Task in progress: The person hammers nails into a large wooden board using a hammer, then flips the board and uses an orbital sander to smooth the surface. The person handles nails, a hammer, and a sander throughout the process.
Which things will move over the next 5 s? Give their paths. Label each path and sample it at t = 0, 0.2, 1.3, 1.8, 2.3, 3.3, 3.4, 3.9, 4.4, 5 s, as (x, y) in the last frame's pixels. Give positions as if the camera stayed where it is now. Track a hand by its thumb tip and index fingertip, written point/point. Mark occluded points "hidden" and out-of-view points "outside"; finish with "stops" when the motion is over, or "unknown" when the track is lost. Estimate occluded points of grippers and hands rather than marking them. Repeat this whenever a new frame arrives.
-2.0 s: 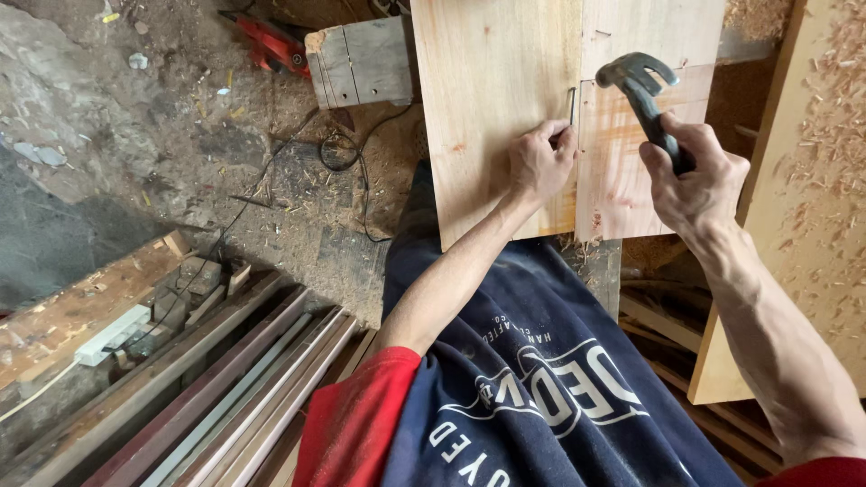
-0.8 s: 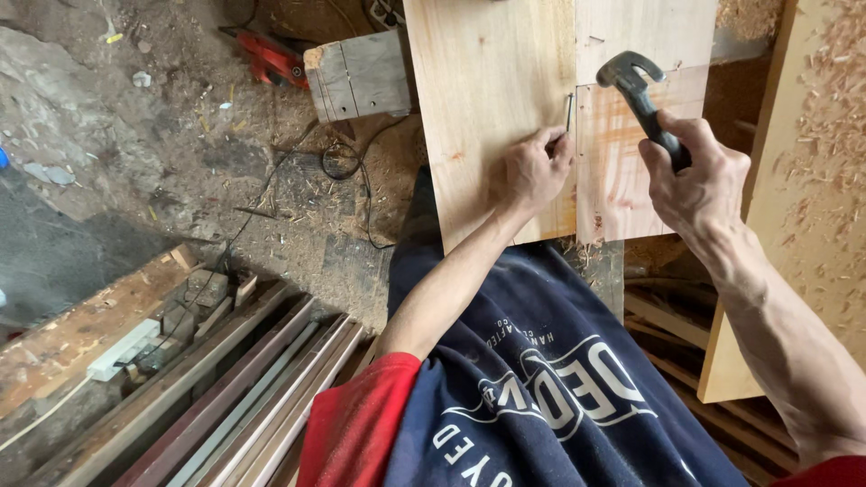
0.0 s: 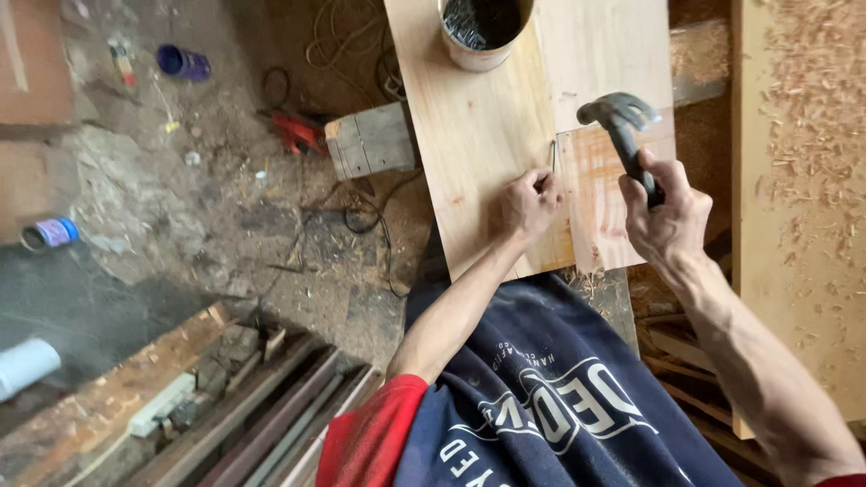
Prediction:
claw hammer: (631, 152) (629, 201) (621, 218) (615, 218) (616, 216) (586, 159) (596, 153) (605, 158) (606, 152) (625, 136)
long steel nail punch: (553, 157) (563, 182) (555, 210) stops
small thin nail: (568, 95) (568, 95) hidden hidden hidden hidden hidden (548, 95) stops
left hand: (555, 178)/(555, 182) (553, 199)/(552, 197) (550, 106)/(550, 105) (536, 87)/(535, 70) (540, 86)/(538, 78) (557, 88)/(559, 67) (554, 88)/(559, 70) (547, 97)/(530, 59) stops
right hand: (627, 172)/(642, 160) (624, 196)/(632, 183) (618, 208)/(620, 201) (614, 207)/(616, 203) (611, 207)/(614, 202) (577, 154)/(599, 135) (588, 147)/(609, 131) (602, 151)/(616, 134) (598, 147)/(609, 129) (620, 125)/(626, 105)

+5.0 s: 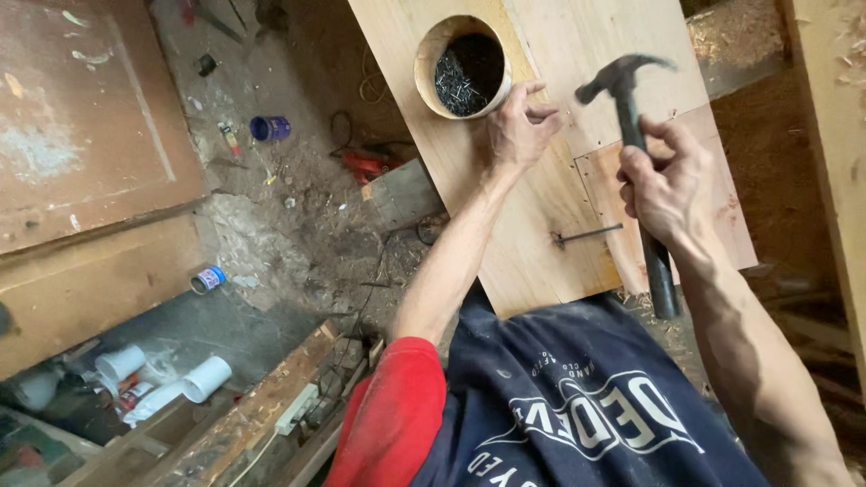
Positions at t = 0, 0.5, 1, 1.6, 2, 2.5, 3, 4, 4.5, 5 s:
claw hammer: (639, 160) (629, 174) (632, 169) (690, 195) (688, 190) (699, 156) (760, 109) (750, 151) (688, 169) (765, 138)
long steel nail punch: (590, 234) (601, 236) (598, 222) (612, 63) (615, 75) (617, 77) (616, 79) (605, 72) (614, 95) (609, 91)
left hand: (565, 111)/(544, 81) (595, 235)/(580, 215) (581, 228)/(587, 218) (608, 82)/(608, 77) (602, 96)/(607, 84) (607, 94)/(603, 95) (608, 96)/(601, 96) (593, 88)/(595, 93) (605, 108)/(602, 105) (603, 106)/(598, 102)
right hand: (628, 152)/(637, 123) (618, 160)/(629, 130) (625, 163)/(632, 130) (683, 184)/(700, 157) (679, 179)/(700, 152) (688, 147)/(706, 113) (751, 82)/(769, 41) (739, 133)/(764, 108) (678, 161)/(698, 133) (764, 133)/(785, 105)

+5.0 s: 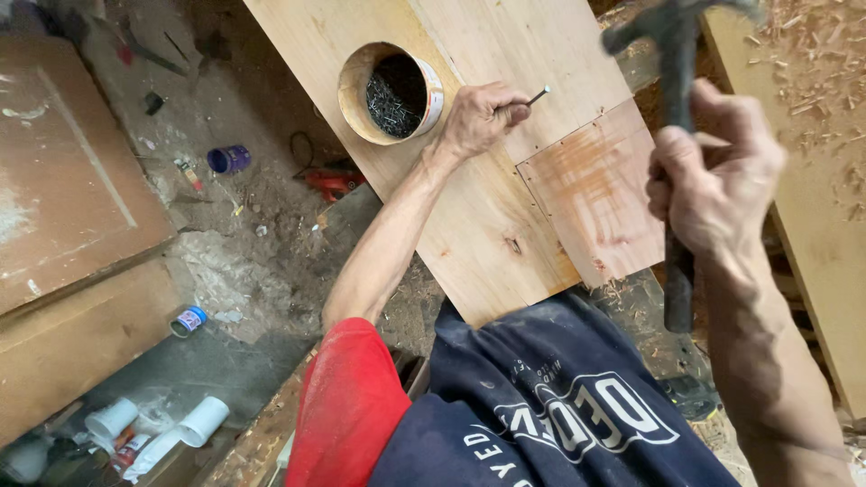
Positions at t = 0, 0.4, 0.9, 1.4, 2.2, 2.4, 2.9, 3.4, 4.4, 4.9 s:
claw hammer: (678, 135) (697, 122) (626, 191) (545, 198) (473, 199) (464, 206) (461, 214) (444, 193) (439, 198) (439, 198)
round can of nails: (390, 93) (390, 93) (390, 93) (390, 93) (390, 93) (390, 93) (390, 93) (390, 93) (405, 45) outside
long steel nail punch: (534, 99) (531, 102) (521, 89) (475, 213) (330, 245) (314, 242) (296, 243) (283, 142) outside outside
left hand: (534, 112)/(529, 108) (527, 110)/(525, 102) (523, 92)/(517, 89) (477, 209)/(478, 206) (335, 251)/(344, 249) (317, 248)/(326, 247) (297, 245)/(309, 253) (303, 156)/(307, 143) (375, 16)/(408, 0) outside
right hand: (675, 131)/(691, 101) (675, 119)/(697, 92) (606, 195)/(620, 160) (528, 217)/(532, 195) (430, 195)/(435, 183) (419, 195)/(424, 184) (413, 202)/(419, 192) (391, 173)/(397, 159) (391, 64)/(394, 67) outside

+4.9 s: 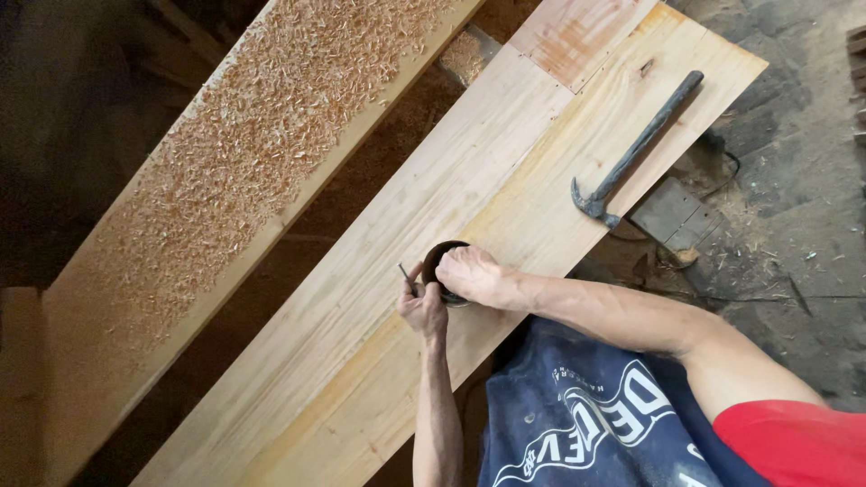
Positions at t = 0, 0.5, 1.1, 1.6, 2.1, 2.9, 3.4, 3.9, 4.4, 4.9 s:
claw hammer: (633, 153) (633, 153) (633, 153) (635, 152) (596, 249) (553, 202) (570, 208) (556, 203) (548, 198) (544, 197)
round can of nails: (447, 268) (452, 286) stops
long steel nail punch: (406, 277) (441, 297) (491, 283) (527, 272) stops
left hand: (430, 283)/(420, 265) (448, 306)/(445, 289) (595, 214)/(599, 192) (539, 154)/(539, 146) (533, 140)/(532, 137) (541, 146)/(551, 121) (530, 139)/(516, 114) (544, 142)/(523, 115) (535, 141)/(520, 116) (512, 133)/(515, 125)
right hand: (450, 279)/(450, 274) (467, 258)/(470, 259) (605, 213)/(603, 209) (628, 179)/(616, 161) (612, 254)/(612, 236) (566, 183)/(579, 166) (580, 188)/(593, 173) (566, 184)/(579, 167) (559, 182)/(570, 169) (556, 184)/(572, 170)

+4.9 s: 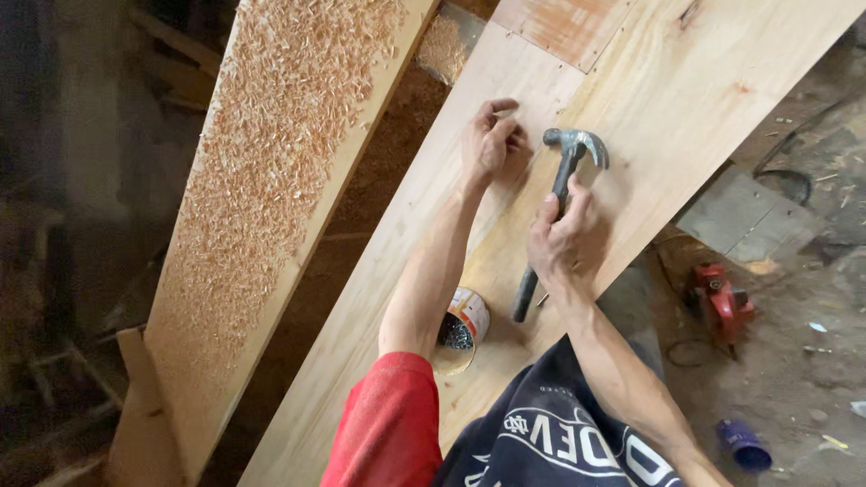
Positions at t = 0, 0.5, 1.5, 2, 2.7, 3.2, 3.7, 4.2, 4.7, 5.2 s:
claw hammer: (555, 206) (554, 194) (672, 227) (666, 201) (607, 201) (585, 205) (623, 199) (594, 202) (585, 195) (600, 194)
long steel nail punch: (543, 299) (543, 299) (574, 266) (536, 146) (538, 145) (534, 147) (539, 145) stops
left hand: (509, 129)/(514, 115) (509, 120)/(516, 108) (560, 281)/(558, 272) (527, 157)/(521, 152) (523, 157)/(521, 151) (532, 161)/(523, 157) (529, 154)/(522, 150) (532, 153)/(525, 149) (535, 149)/(526, 145) (528, 156)/(523, 151)
right hand: (558, 202)/(577, 182) (559, 191)/(582, 172) (661, 203)/(673, 180) (651, 186)/(670, 154) (598, 192)/(612, 163) (583, 197)/(598, 170) (614, 189)/(632, 163) (583, 196)/(600, 168) (574, 182)/(590, 156) (586, 184)/(599, 151)

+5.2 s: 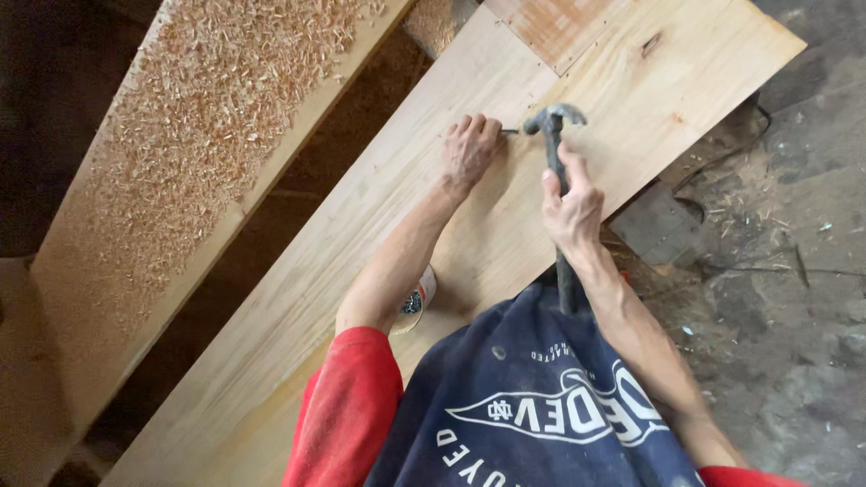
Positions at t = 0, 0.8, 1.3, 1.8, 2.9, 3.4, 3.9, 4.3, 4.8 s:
claw hammer: (558, 187) (465, 237) (454, 262) (663, 354) (685, 337) (697, 328) (754, 361) hidden hidden
round can of nails: (417, 299) (373, 353) (394, 308) (623, 337) (682, 315) (689, 293) (689, 293) hidden hidden
left hand: (497, 142)/(493, 136) (391, 299)/(387, 293) (417, 304)/(383, 276) (546, 323)/(551, 299) (697, 348)/(687, 339) (639, 337)/(631, 331) (662, 342)/(654, 333) (589, 329)/(583, 313) (384, 404)/(381, 396)
right hand: (546, 176)/(562, 148) (459, 247)/(461, 226) (434, 270)/(438, 251) (637, 338)/(660, 321) (668, 325)/(669, 330) (684, 312)/(692, 325) (685, 365)/(683, 368) (637, 325)/(638, 309) (400, 359)/(385, 326)

